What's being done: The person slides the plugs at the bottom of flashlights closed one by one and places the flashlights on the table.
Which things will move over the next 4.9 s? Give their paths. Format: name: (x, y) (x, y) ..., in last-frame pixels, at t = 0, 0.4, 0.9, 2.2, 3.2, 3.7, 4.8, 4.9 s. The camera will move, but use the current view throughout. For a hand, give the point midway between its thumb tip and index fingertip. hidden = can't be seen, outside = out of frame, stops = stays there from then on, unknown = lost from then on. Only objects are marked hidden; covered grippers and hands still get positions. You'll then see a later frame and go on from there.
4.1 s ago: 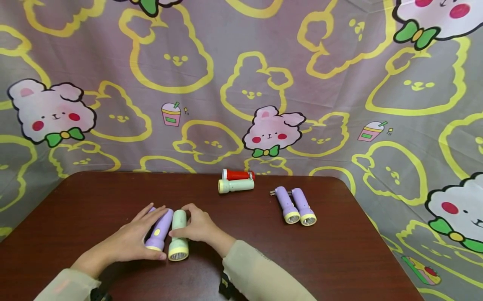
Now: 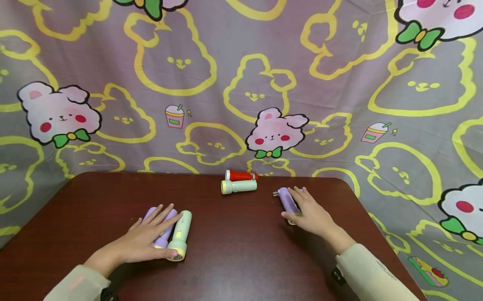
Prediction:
purple flashlight: (288, 206) (288, 206) (289, 206) (287, 202) (289, 199) (287, 202) (271, 210) (269, 211)
right hand: (285, 202) (286, 197) (287, 195) (284, 195) (289, 192) (286, 195) (269, 203) (268, 204)

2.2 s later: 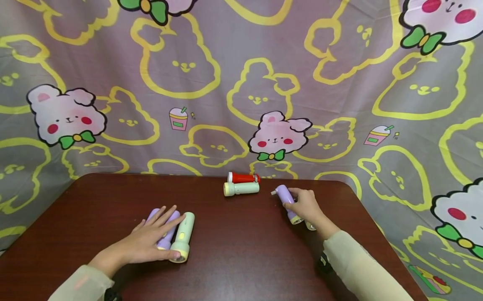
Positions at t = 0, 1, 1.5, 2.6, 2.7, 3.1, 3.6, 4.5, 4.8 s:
purple flashlight: (289, 205) (292, 202) (290, 204) (274, 213) (272, 213) (266, 217) (258, 218) (243, 220) (240, 220)
right hand: (286, 197) (291, 195) (288, 198) (272, 206) (270, 206) (263, 209) (255, 211) (239, 212) (236, 212)

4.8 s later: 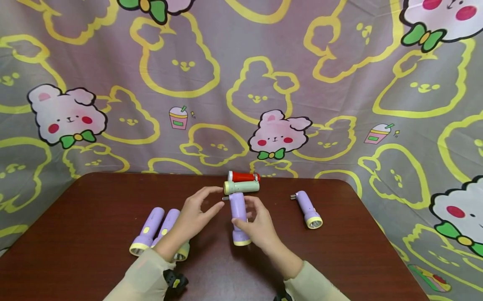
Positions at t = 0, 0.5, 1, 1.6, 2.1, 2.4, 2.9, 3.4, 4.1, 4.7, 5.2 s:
left hand: (223, 197) (227, 198) (230, 199) (230, 200) (230, 200) (229, 200) (229, 202) (229, 203) stops

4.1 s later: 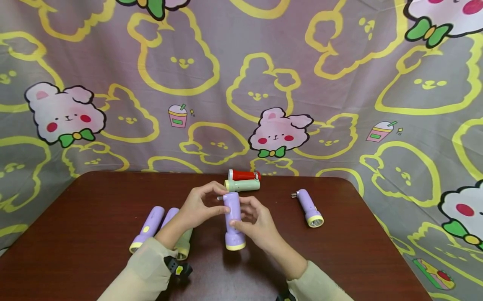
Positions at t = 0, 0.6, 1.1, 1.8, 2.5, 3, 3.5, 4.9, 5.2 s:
purple flashlight: (233, 221) (233, 222) (233, 222) (232, 223) (233, 220) (232, 220) (232, 221) (216, 224) (213, 225)
left hand: (228, 204) (228, 205) (231, 205) (232, 205) (231, 201) (227, 201) (215, 203) (185, 217) (186, 221)
right hand: (232, 213) (231, 213) (232, 214) (232, 215) (232, 211) (231, 210) (230, 210) (212, 210) (207, 211)

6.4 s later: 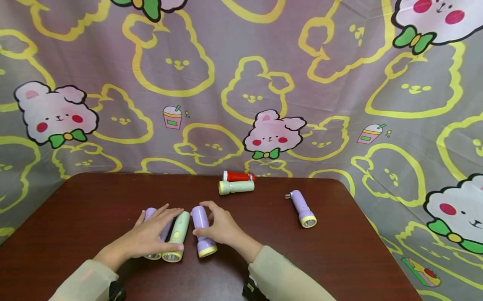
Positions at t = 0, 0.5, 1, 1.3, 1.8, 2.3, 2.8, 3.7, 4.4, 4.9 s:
purple flashlight: (203, 231) (201, 234) (198, 237) stops
right hand: (196, 219) (194, 222) (193, 225) (193, 224) (194, 226) (195, 226) (195, 225) (212, 225) (233, 224) (252, 222)

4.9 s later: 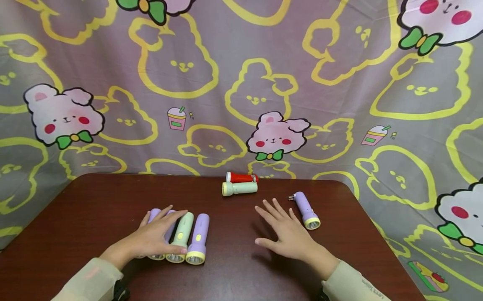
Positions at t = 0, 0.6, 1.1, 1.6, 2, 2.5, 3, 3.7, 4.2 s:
right hand: (255, 224) (283, 217) (299, 209) (307, 203) stops

